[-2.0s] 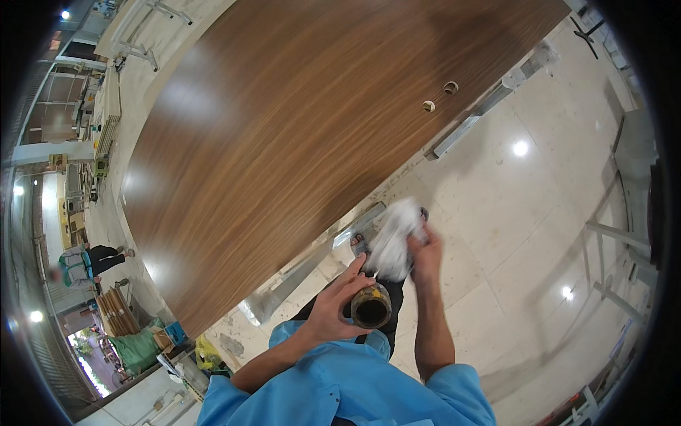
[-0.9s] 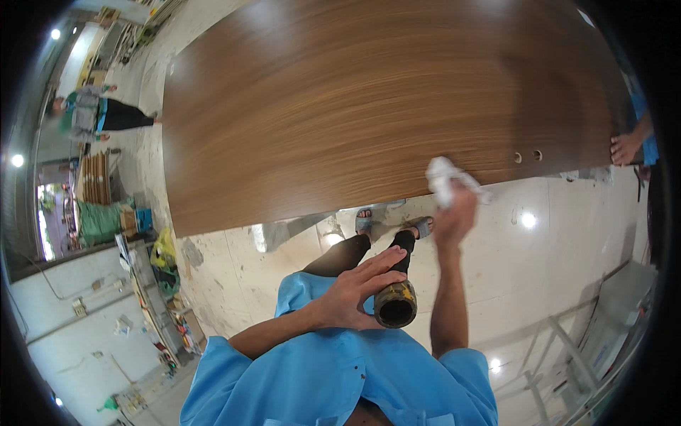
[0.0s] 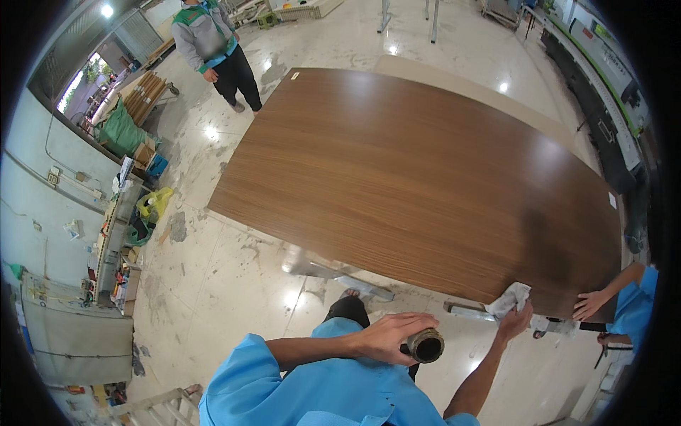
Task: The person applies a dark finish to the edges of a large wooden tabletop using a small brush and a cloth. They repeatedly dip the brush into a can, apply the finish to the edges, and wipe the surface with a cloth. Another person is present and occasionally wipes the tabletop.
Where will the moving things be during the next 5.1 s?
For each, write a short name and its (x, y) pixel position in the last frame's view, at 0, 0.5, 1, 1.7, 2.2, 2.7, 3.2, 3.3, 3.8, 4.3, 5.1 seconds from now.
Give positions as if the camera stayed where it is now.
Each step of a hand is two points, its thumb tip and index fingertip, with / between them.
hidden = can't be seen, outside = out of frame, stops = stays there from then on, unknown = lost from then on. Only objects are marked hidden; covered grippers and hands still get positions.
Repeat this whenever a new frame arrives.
small jar of dark finish: (425, 345) (524, 356) (506, 362) (491, 358) (488, 358) (489, 360) (490, 358) (490, 358) (482, 357) (431, 373) (168, 359)
white cloth: (510, 299) (527, 342) (504, 383) (497, 371) (495, 371) (495, 372) (496, 369) (496, 369) (489, 367) (437, 397) (184, 377)
small gray metal blade: hidden hidden (521, 349) (535, 325) (530, 324) (531, 326) (530, 325) (518, 322) (497, 321) hidden hidden
left hand: (413, 360)/(437, 323) (519, 369)/(527, 339) (511, 371)/(509, 346) (498, 368)/(490, 343) (494, 369)/(488, 343) (493, 370)/(490, 343) (494, 368)/(492, 340) (494, 367)/(492, 340) (489, 367)/(482, 340) (444, 379)/(423, 363) (175, 358)/(162, 355)
right hand: (516, 308)/(528, 299) (513, 353)/(530, 334) (515, 366)/(514, 354) (536, 326)/(536, 323) (531, 325)/(532, 323) (531, 325)/(531, 326) (530, 324)/(528, 325) (520, 322)/(519, 322) (504, 330)/(503, 328) (426, 354)/(423, 344) (283, 309)/(286, 311)

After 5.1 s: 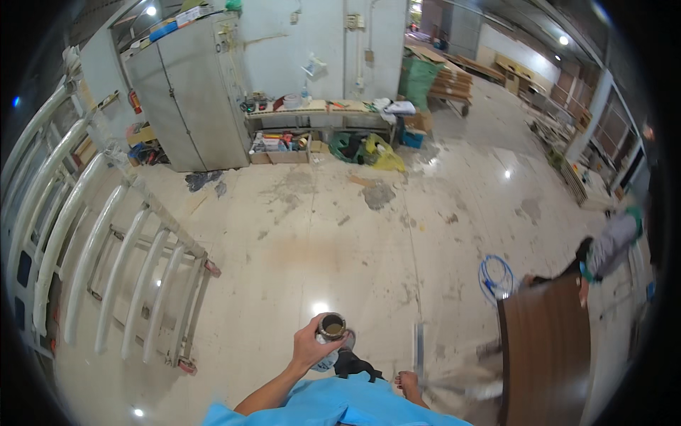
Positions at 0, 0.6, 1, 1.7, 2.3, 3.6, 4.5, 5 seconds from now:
small jar of dark finish: (332, 327) (307, 157) (305, 117) (306, 96) (299, 104) (322, 99) (340, 183) (355, 290)
white cloth: (325, 360) (309, 173) (307, 125) (309, 97) hidden (312, 104) (335, 167) (356, 249)
thin white swab brush: hidden hidden hidden hidden (308, 107) (342, 122) (275, 263) (260, 346)
left hand: (344, 339)/(329, 314) (315, 160)/(303, 152) (312, 118)/(302, 114) (312, 96)/(302, 95) (303, 104)/(293, 105) (322, 104)/(327, 94) (329, 184)/(350, 185) (341, 290)/(370, 296)
right hand: (399, 373)/(396, 375) (364, 216)/(364, 220) (361, 197)/(360, 199) (333, 99)/(333, 101) (309, 106)/(310, 107) (344, 124)/(346, 124) (268, 267)/(270, 265) (257, 346)/(262, 346)

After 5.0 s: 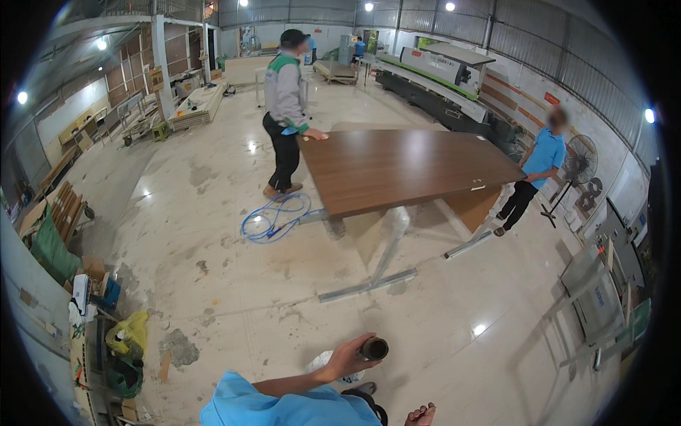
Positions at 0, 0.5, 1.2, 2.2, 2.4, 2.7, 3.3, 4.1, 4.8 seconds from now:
small jar of dark finish: (373, 349) (458, 285) (505, 225) (504, 198) (501, 195) (501, 190) (499, 191) (493, 199) (495, 199)
white cloth: (325, 364) (448, 309) (501, 241) (505, 214) (506, 210) (508, 204) (508, 205) (503, 212) (504, 212)
thin white swab brush: (430, 406) (507, 296) (523, 252) (516, 193) (512, 183) (516, 179) (508, 152) (476, 101) (476, 103)
left hand: (378, 361)/(375, 334) (465, 294)/(454, 275) (510, 231)/(500, 219) (509, 203)/(498, 196) (506, 198)/(496, 191) (505, 193)/(496, 186) (505, 194)/(494, 187) (499, 201)/(487, 197) (501, 200)/(489, 197)
right hand: (431, 407)/(428, 404) (508, 295)/(506, 302) (525, 253)/(523, 252) (521, 196)/(519, 197) (515, 187)/(514, 184) (517, 181)/(516, 181) (512, 154)/(512, 155) (480, 108)/(477, 105) (480, 111)/(477, 107)

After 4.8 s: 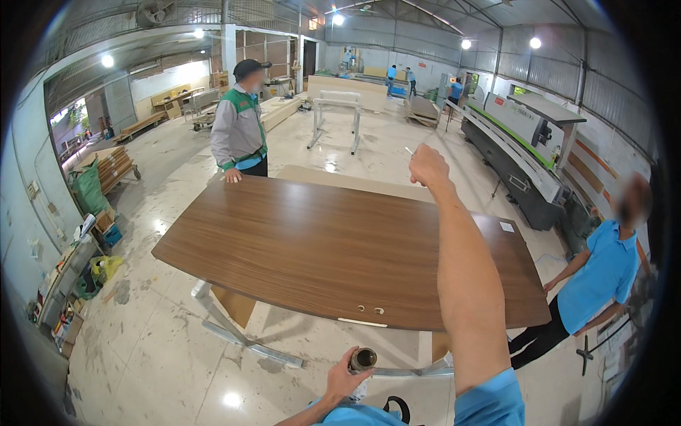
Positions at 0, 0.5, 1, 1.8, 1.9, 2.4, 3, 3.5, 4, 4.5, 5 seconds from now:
small jar of dark finish: (363, 360) (367, 363) (371, 349) (389, 339) (390, 340) (393, 343) (388, 340) (393, 344) (412, 351) (425, 374) (412, 387)
white cloth: (358, 391) (362, 394) (366, 385) (378, 372) (376, 372) (341, 363) (345, 370) (378, 382) (398, 388) (421, 399) (416, 403)
thin white swab brush: (410, 151) (413, 163) (415, 315) (400, 340) (400, 342) (404, 345) (412, 347) (415, 351) (445, 356) (483, 362) (461, 346)
left hand: (373, 370)/(355, 349) (378, 373)/(362, 351) (381, 359)/(363, 336) (391, 352)/(375, 320) (391, 354)/(376, 321) (392, 358)/(381, 325) (395, 353)/(376, 326) (404, 355)/(385, 330) (420, 365)/(406, 341) (433, 386)/(422, 362) (421, 397)/(411, 375)
right hand: (414, 170)/(417, 161) (418, 177)/(419, 173) (430, 316)/(428, 315) (410, 343)/(416, 344) (408, 345)/(413, 346) (411, 348)/(415, 348) (421, 355)/(421, 355) (420, 360)/(420, 358) (446, 365)/(445, 364) (479, 370)/(479, 369) (459, 351)/(459, 349)

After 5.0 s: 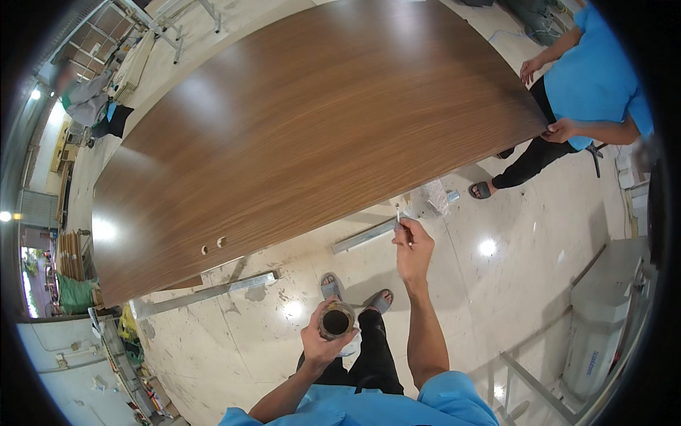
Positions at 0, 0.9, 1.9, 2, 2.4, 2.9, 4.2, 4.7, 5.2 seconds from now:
small jar of dark finish: (335, 321) (332, 311) (318, 309) (317, 309) (308, 310) (301, 314) (266, 330) (264, 324) (290, 318)
white cloth: (349, 344) (342, 334) (330, 332) (328, 332) (321, 331) (315, 333) (280, 345) (281, 340) (310, 337)
thin white swab brush: (399, 216) (386, 215) (354, 242) (333, 253) (311, 256) (286, 257) (253, 278) (351, 225) (395, 206)
left hand: (355, 331)/(329, 300) (349, 322)/(325, 292) (335, 318)/(312, 294) (333, 318)/(310, 294) (325, 318)/(301, 295) (318, 319)/(293, 301) (278, 334)/(260, 319) (278, 329)/(258, 312) (306, 324)/(284, 305)
right hand: (399, 227)/(398, 223) (383, 223)/(386, 219) (346, 240)/(349, 237) (330, 249)/(333, 245) (309, 256)/(311, 252) (291, 262)/(295, 261) (252, 276)/(253, 274) (349, 233)/(351, 231) (389, 216)/(393, 215)

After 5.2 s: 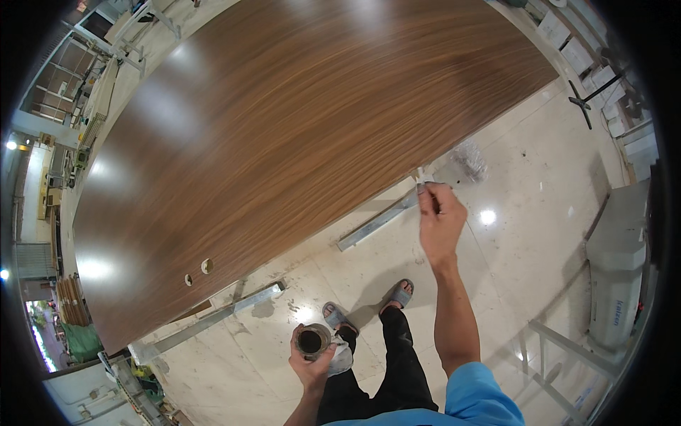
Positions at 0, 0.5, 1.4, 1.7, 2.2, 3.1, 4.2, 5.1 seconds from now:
small jar of dark finish: (312, 341) (333, 330) (354, 326) (362, 320) (373, 314) (364, 315) (388, 278) (354, 344)
white cloth: (339, 358) (366, 347) (384, 343) (391, 336) (402, 331) (391, 331) (398, 317) (298, 223)
thin white swab brush: (421, 180) (448, 165) (443, 167) (461, 151) (472, 144) (440, 200) hidden hidden
left hand: (332, 345)/(301, 326) (358, 332)/(323, 315) (377, 329)/(342, 311) (386, 322)/(350, 305) (396, 316)/(361, 299) (387, 319)/(351, 300) (413, 288)/(369, 258) (392, 345)/(329, 319)
right hand: (416, 194)/(421, 191) (447, 181)/(451, 178) (456, 176)/(461, 172) (471, 161)/(475, 158) (470, 162)/(477, 160) (428, 196)/(432, 191) (390, 301)/(385, 277) (322, 246)/(314, 232)

